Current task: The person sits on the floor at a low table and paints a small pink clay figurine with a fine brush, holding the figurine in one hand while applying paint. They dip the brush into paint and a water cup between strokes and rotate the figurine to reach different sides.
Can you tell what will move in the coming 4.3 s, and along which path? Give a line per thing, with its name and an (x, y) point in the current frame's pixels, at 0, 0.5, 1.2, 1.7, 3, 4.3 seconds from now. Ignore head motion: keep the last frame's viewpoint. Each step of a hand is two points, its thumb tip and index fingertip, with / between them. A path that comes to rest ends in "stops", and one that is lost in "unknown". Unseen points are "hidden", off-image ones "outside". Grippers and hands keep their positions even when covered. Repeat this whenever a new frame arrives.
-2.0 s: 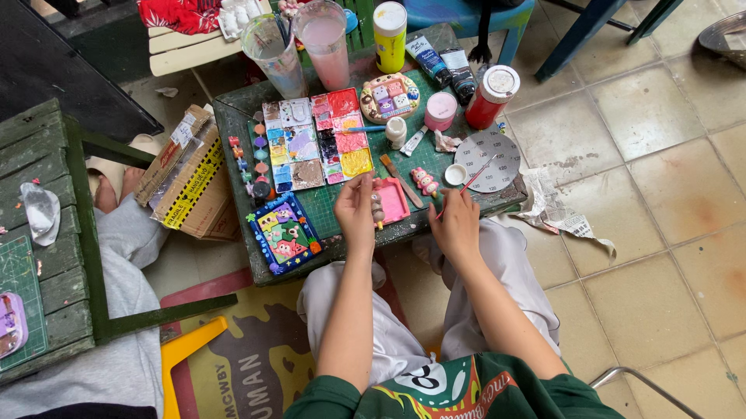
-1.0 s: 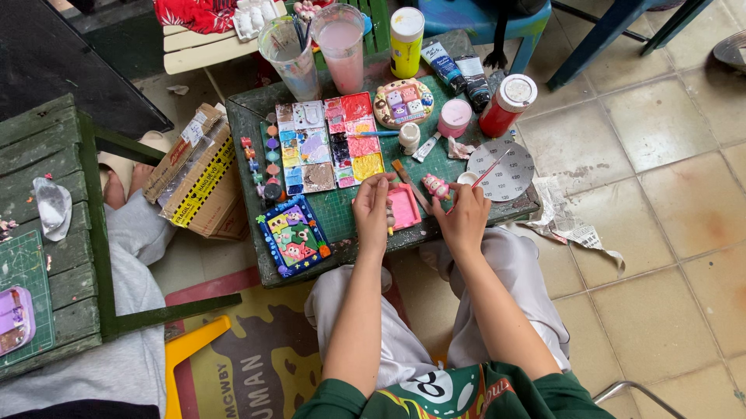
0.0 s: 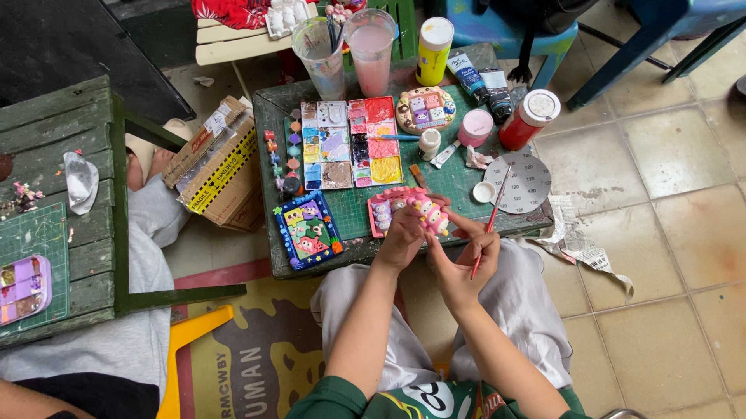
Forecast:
pink clay figurine: (428, 214) (369, 180) (325, 146) (341, 144) (325, 143) (338, 141)
red fine paintbrush: (491, 221) (503, 191) (426, 131) (412, 140) (427, 136) (456, 132)
left hand: (417, 231)/(429, 211) (363, 188)/(373, 166) (317, 156)/(330, 134) (332, 153)/(348, 132) (318, 152)/(329, 130) (331, 148)/(342, 128)
right hand: (430, 235)/(470, 245) (497, 225)/(481, 221) (411, 131)/(410, 131) (396, 141)/(396, 132) (422, 136)/(419, 135) (465, 130)/(449, 127)

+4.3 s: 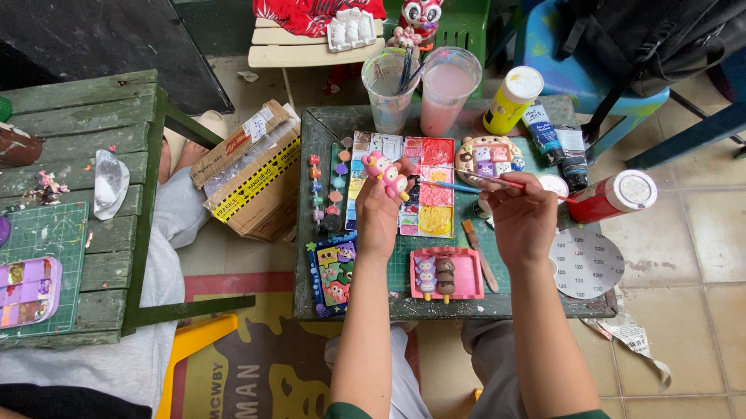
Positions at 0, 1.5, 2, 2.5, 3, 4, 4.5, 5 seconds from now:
pink clay figurine: (387, 175) (450, 212) stops
red fine paintbrush: (518, 186) (582, 268) (573, 277) (576, 275) (576, 276) (575, 274) (576, 274) (584, 268)
left hand: (379, 182)/(393, 160) (433, 222)/(462, 210) stops
right hand: (529, 186)/(511, 179) (524, 248)/(525, 247) (513, 250)/(514, 252) (513, 250)/(514, 254) (513, 250)/(515, 254) (513, 249)/(514, 253) (512, 248)/(514, 251) (525, 247)/(525, 249)

